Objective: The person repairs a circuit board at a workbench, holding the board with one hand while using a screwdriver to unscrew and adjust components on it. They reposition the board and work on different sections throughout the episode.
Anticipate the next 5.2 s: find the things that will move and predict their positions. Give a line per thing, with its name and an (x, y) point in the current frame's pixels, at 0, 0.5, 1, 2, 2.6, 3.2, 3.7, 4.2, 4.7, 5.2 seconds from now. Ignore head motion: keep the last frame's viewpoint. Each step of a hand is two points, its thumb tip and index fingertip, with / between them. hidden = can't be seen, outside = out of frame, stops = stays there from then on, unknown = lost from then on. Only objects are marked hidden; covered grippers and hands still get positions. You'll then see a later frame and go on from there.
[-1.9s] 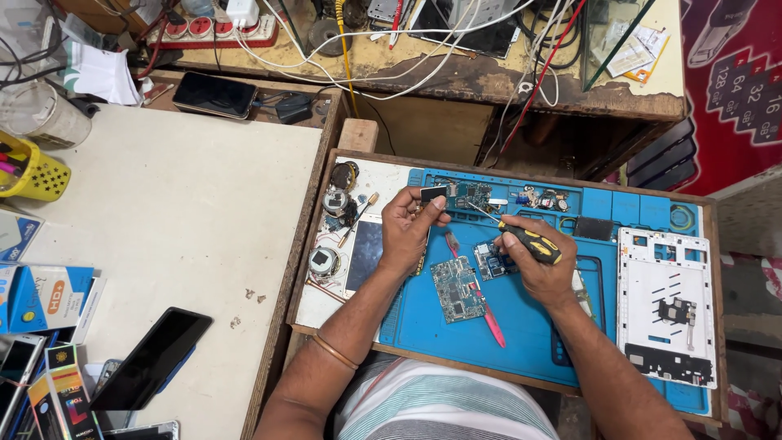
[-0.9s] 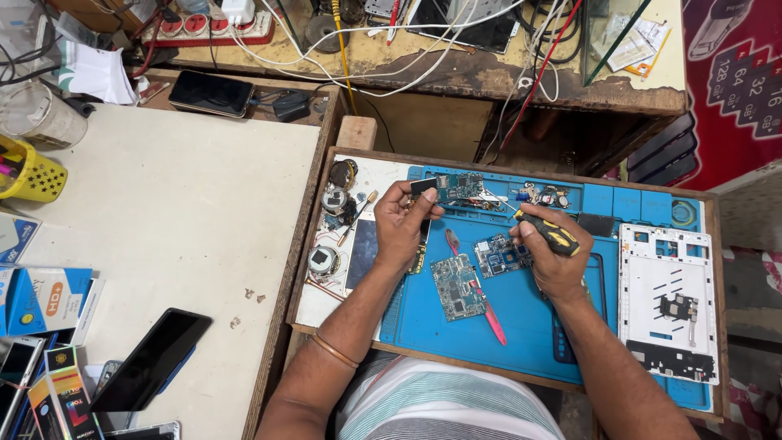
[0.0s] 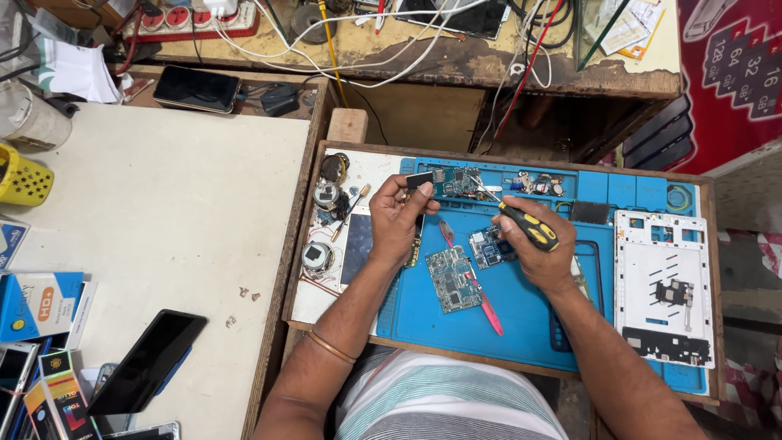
teal circuit board with black shield: (446, 181) (442, 178) (465, 219) (468, 224) (469, 222) (474, 218) (487, 241) stops
black and yellow screwdriver: (518, 218) (531, 224) (495, 220) (500, 227) (500, 225) (498, 217) (507, 218) stops
left hand: (428, 187)/(426, 184) (424, 183)/(422, 179) (468, 224)/(469, 198) (460, 230)/(462, 206) (459, 224)/(464, 201) (460, 215)/(468, 192) (469, 225)/(477, 197) (461, 218)/(468, 206) (461, 218)/(469, 207) (468, 222)/(471, 211)
right hand: (505, 223)/(504, 201) (509, 221)/(511, 201) (466, 246)/(478, 207) (476, 247)/(483, 209) (475, 247)/(483, 207) (470, 241)/(484, 202) (485, 228)/(489, 207) stops

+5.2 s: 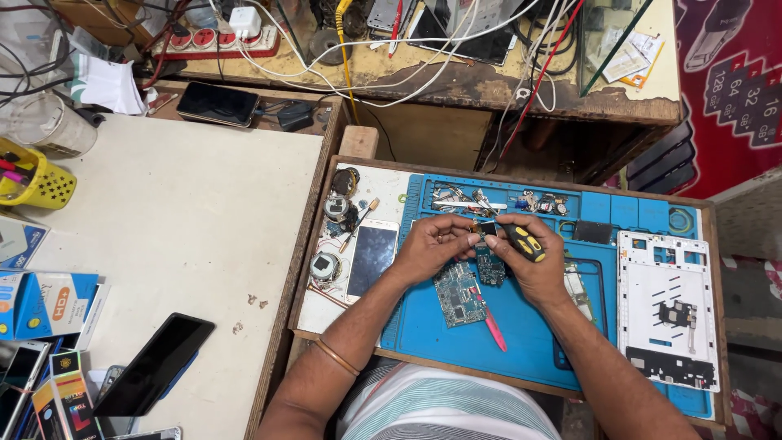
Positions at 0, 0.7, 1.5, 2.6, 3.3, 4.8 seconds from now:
teal circuit board with black shield: (489, 254) (489, 256) (489, 252) (488, 251) (489, 253) (456, 211)
black and yellow screwdriver: (514, 235) (515, 235) (516, 232) (516, 232) (515, 233) (496, 259)
left hand: (472, 239)/(476, 229) (472, 240)/(477, 230) (470, 235)/(476, 229) (468, 232)/(476, 230) (473, 239)/(475, 234) (431, 200)/(429, 205)
right hand: (490, 243)/(497, 222) (490, 245)/(497, 224) (494, 241)/(499, 219) (493, 240)/(498, 220) (490, 244)/(497, 224) (478, 263)/(482, 236)

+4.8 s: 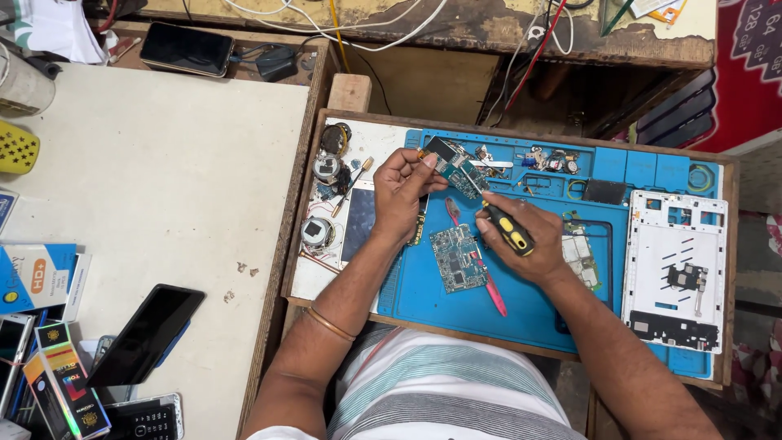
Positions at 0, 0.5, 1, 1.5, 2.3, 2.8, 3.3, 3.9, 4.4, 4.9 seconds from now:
black and yellow screwdriver: (499, 220) (504, 219) (508, 218) (511, 216) (505, 217) (524, 201) (525, 202) (539, 190) (520, 203) (514, 212)
right hand: (480, 225)/(485, 196) (486, 223)/(487, 196) (490, 220)/(489, 199) (493, 219)/(494, 199) (488, 222)/(487, 198) (510, 204)/(508, 183) (511, 206)/(508, 184) (524, 191)/(520, 172) (505, 208)/(499, 189) (498, 216)/(496, 196)

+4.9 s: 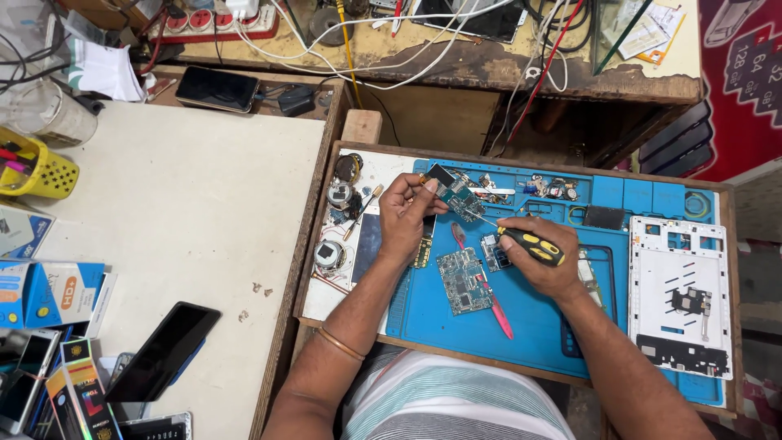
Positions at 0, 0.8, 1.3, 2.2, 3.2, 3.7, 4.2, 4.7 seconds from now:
teal circuit board with black shield: (456, 193) (452, 191) (450, 182) (495, 209) (506, 216) (510, 215) stops
black and yellow screwdriver: (519, 240) (531, 227) (537, 228) (542, 211) (535, 222) (538, 218) stops
left hand: (432, 183)/(431, 184) (427, 182)/(429, 184) (420, 176)/(420, 182) (468, 210)/(475, 195) (476, 220)/(482, 203) (476, 218)/(480, 208) stops
right hand: (504, 243)/(502, 224) (517, 229)/(514, 211) (524, 227)/(521, 210) (520, 216)/(526, 196) (504, 229)/(509, 201) (512, 222)/(517, 195) stops

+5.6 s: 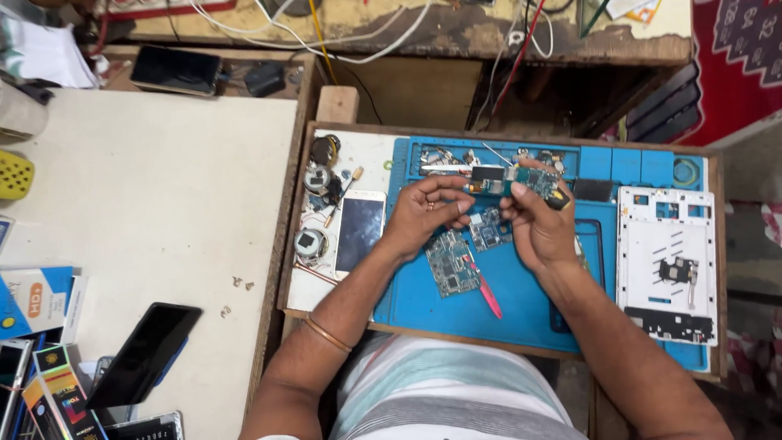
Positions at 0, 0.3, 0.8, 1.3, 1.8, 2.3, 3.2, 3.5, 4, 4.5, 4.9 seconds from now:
teal circuit board with black shield: (513, 182) (510, 185) (509, 182) (507, 181) (506, 182) (504, 183) (476, 184) (465, 191) (480, 212) (457, 177) (444, 166)
black and yellow screwdriver: (538, 185) (534, 188) (533, 185) (531, 187) (530, 187) (529, 187) (519, 190) (506, 192) (503, 194) (525, 189) (501, 227)
left hand: (462, 205)/(465, 185) (462, 202)/(466, 192) (461, 196)/(466, 193) (461, 195)/(464, 191) (460, 198)/(463, 193) (459, 195)/(461, 195) (445, 180)/(448, 179) (437, 176)/(440, 170) (458, 197)/(464, 186) (434, 174)/(430, 166) (423, 167)/(421, 159)
right hand: (517, 188)/(521, 163) (513, 190)/(518, 165) (512, 189)/(517, 163) (510, 189)/(515, 164) (509, 189)/(514, 165) (508, 190)/(511, 165) (499, 195)/(503, 173) (494, 198)/(490, 180) (483, 204)/(486, 183) (501, 198)/(515, 166) (484, 232)/(489, 205)

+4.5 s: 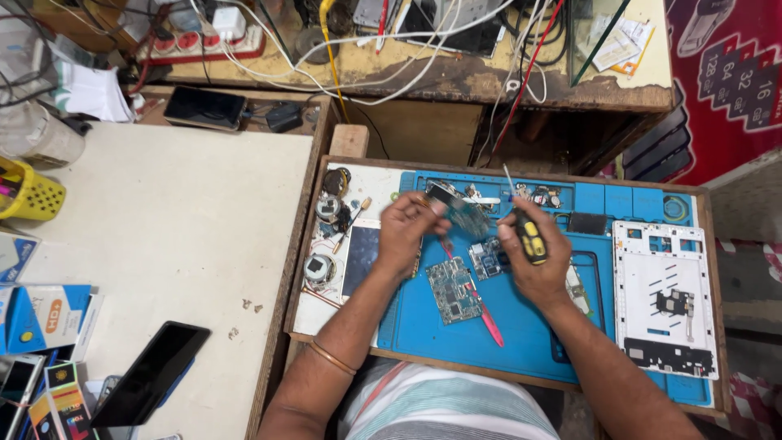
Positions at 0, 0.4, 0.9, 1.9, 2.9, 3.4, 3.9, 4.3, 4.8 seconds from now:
teal circuit board with black shield: (459, 211) (447, 200) (454, 202) (459, 207) (458, 203) (458, 207) stops
black and yellow screwdriver: (524, 224) (502, 259) (491, 252) (497, 250) (498, 245) (496, 249) (514, 236) stops
right hand: (502, 231)/(514, 202) (485, 264)/(490, 237) (475, 257)/(480, 230) (481, 252)/(485, 225) (482, 252)/(482, 227) (482, 255)/(481, 232) (502, 239)/(497, 222) stops

